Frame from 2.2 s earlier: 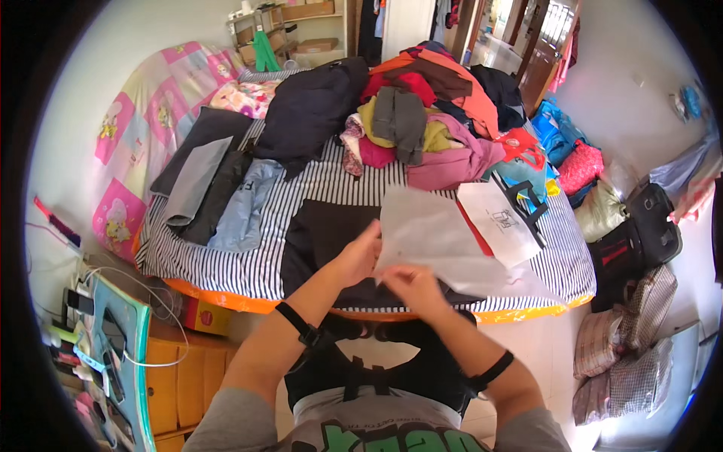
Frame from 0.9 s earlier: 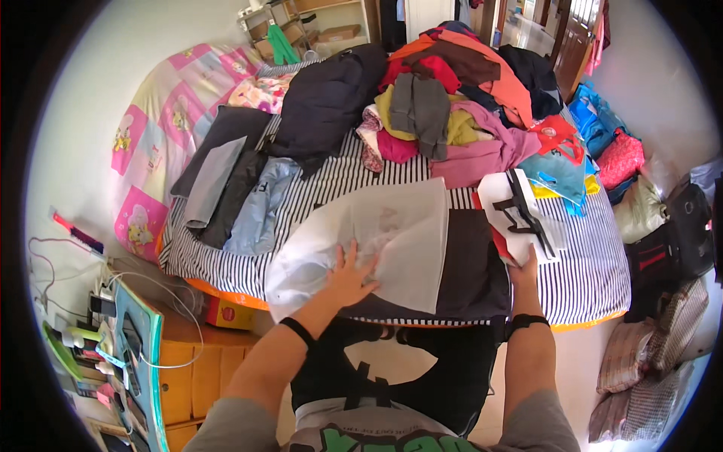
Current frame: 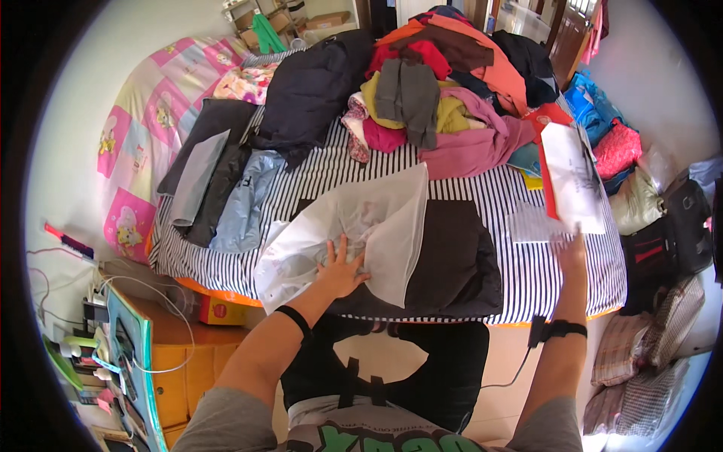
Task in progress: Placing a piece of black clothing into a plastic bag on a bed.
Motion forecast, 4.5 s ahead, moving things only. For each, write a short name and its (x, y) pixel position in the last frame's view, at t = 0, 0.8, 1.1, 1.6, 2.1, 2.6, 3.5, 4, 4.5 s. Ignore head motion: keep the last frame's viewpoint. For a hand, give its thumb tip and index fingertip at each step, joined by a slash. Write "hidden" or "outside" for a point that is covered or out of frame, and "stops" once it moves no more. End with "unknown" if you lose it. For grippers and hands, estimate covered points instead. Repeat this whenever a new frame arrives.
translucent white plastic bag: hidden (351, 244) (334, 238) (326, 235) (283, 196) (215, 176) (245, 208) (245, 213) (246, 217)
black padded garment: (441, 262) (441, 262) (441, 262) (441, 262) (441, 262) (441, 262) (370, 262) (376, 268) (383, 263)
white and red paper shopping bag: (571, 179) (558, 187) stops
right hand: (577, 229)/(574, 227) (408, 256)/(422, 251) (372, 285)/(385, 268) (396, 260)/(394, 276) (321, 236)/(329, 220) (285, 218)/(291, 217) (379, 250)/(382, 195) (384, 258)/(390, 231) (417, 242)/(420, 225)

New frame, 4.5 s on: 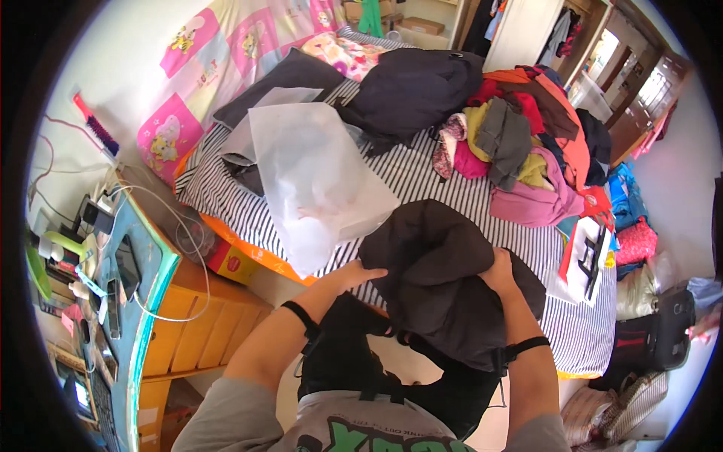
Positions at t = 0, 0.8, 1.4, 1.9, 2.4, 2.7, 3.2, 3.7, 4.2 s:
black padded garment: (446, 277) (451, 270) (456, 270) (462, 273) (461, 272) (460, 272) (459, 271) (451, 268) (457, 278)
left hand: (385, 273)/(367, 280) (432, 301)/(454, 281) (436, 298)/(445, 283) (443, 276)/(449, 240) unknown
right hand: (474, 267)/(482, 254) (459, 254)/(476, 222) (466, 281)/(481, 228) (467, 324)/(488, 282) unknown

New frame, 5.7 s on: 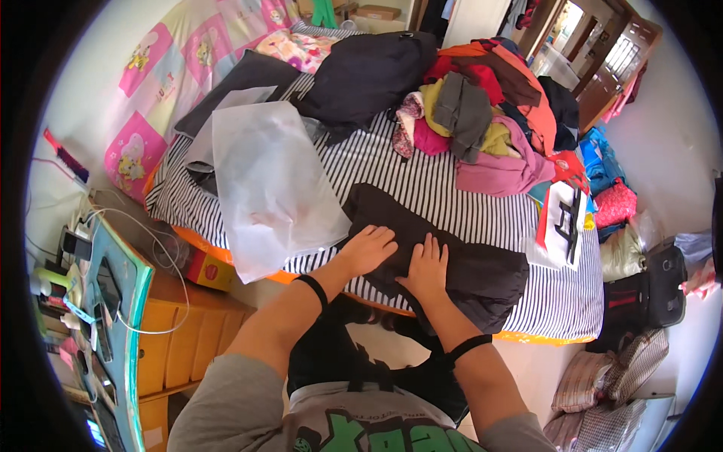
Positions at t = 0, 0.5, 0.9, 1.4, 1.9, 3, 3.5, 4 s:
translucent white plastic bag: (271, 186) (271, 186) (272, 187) (276, 182) (315, 186) (368, 191) (387, 184) (386, 179)
black padded garment: (435, 260) (431, 260) (430, 247) (446, 235) (463, 246) (453, 277) (449, 264) (446, 262)
left hand: (384, 255)/(388, 247) (375, 247)/(386, 233) (311, 253)/(315, 230) (298, 218)/(296, 216) (348, 191)/(365, 172) (409, 270)/(434, 257) (363, 241)/(360, 232) (362, 227)/(356, 226)
right hand: (401, 279)/(420, 243) (387, 284)/(404, 241) (413, 255)/(423, 225) (459, 252)/(472, 228) (483, 271)/(496, 250) (438, 269)/(447, 243) (447, 263)/(459, 242) (449, 264)/(459, 245)

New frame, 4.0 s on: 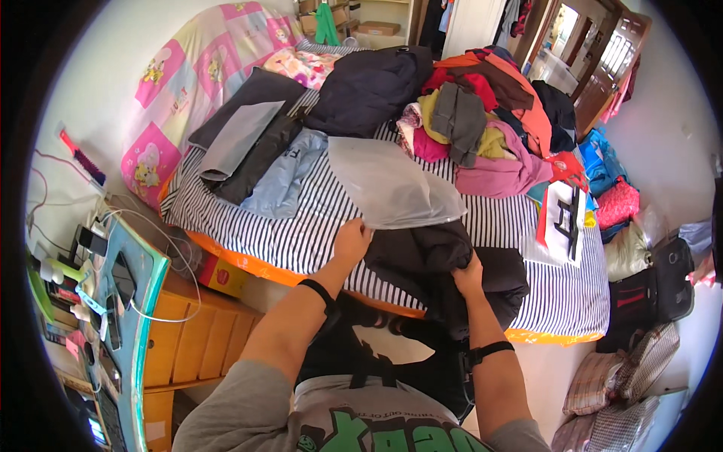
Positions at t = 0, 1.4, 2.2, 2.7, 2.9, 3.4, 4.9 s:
translucent white plastic bag: (392, 186) (382, 186) (391, 184) (348, 205) (346, 205) (351, 206) (374, 194)
black padded garment: (450, 262) (454, 266) (460, 248) (451, 263) stops
left hand: (369, 229)/(363, 228) (368, 239)/(372, 238) (404, 264)/(400, 259) (401, 270)/(391, 269) (385, 238)/(375, 232) (413, 251)/(408, 246) (441, 245)/(433, 242)
right hand: (452, 264)/(462, 245) (412, 276)/(433, 238) (446, 238)/(465, 215) (418, 264)/(419, 235) (415, 266)/(416, 237) (407, 261)/(408, 241) (477, 260)/(480, 251)

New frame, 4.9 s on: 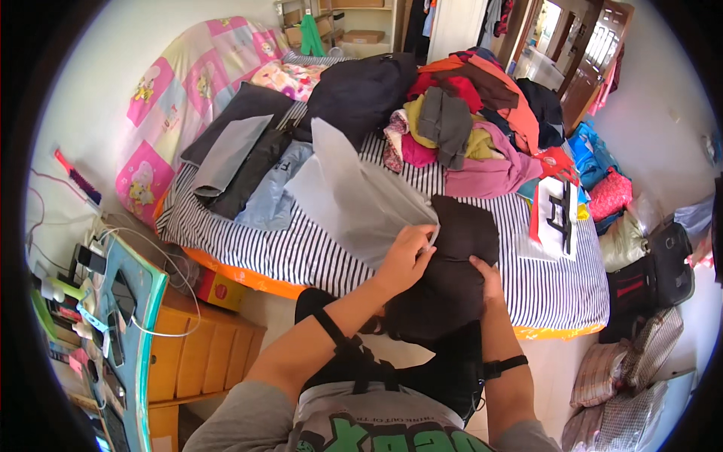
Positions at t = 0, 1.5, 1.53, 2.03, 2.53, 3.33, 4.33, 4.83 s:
translucent white plastic bag: (361, 201) (359, 210) (362, 210) (356, 219) (371, 211) (437, 193) (445, 196) (428, 200)
black padded garment: (443, 266) (425, 290) (426, 293) (422, 305) (411, 300) (429, 285) (440, 289) (432, 294)
left hand: (431, 248)/(423, 245) (413, 267)/(415, 258) (419, 275)/(422, 266) (413, 299)/(416, 291) (374, 267)/(363, 265) (397, 278)/(390, 263) (409, 257)/(405, 249) (387, 281)/(388, 274)
right hand: (469, 259)/(471, 251) (401, 293)/(406, 260) (402, 295)/(407, 264) (419, 255)/(414, 239) (431, 254)/(430, 242) (431, 295)/(428, 286) (420, 316)/(409, 297) (468, 267)/(475, 255)

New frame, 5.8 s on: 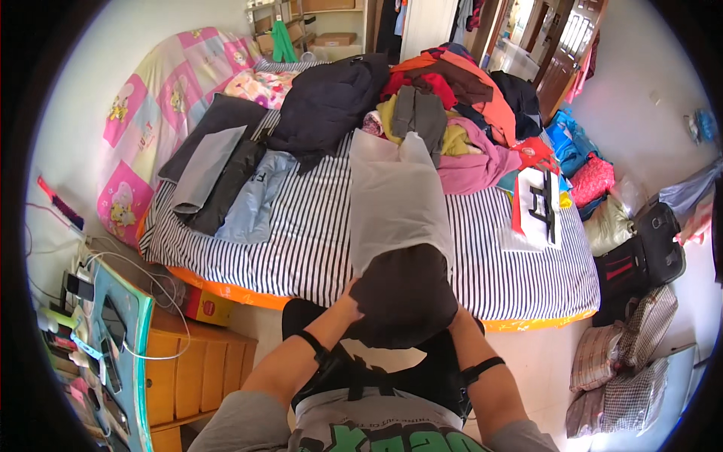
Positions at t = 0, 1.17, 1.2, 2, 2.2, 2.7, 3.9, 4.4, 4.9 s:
translucent white plastic bag: (398, 201) (395, 188) (396, 188) (395, 187) (394, 184) (393, 185) (387, 182) (383, 187) (360, 195)
black padded garment: (403, 282) (434, 247) (437, 247) (443, 241) (432, 249) (438, 248) (430, 238) (425, 242) (433, 225)
left hand: (363, 272)/(376, 271) (400, 266)/(388, 248) (401, 269)/(389, 250) (402, 265)/(399, 250) (390, 259)/(385, 246) (388, 260)/(389, 250) (377, 247)/(374, 237) (374, 254)/(372, 252) (396, 270)/(391, 266)
right hand: (431, 285)/(419, 282) (422, 270)/(430, 262) (422, 262)/(428, 254) (443, 260)/(435, 256) (428, 270)/(420, 265) (432, 272)/(424, 269) (422, 264)/(424, 252) (412, 270)/(417, 258) (411, 266)/(413, 256)

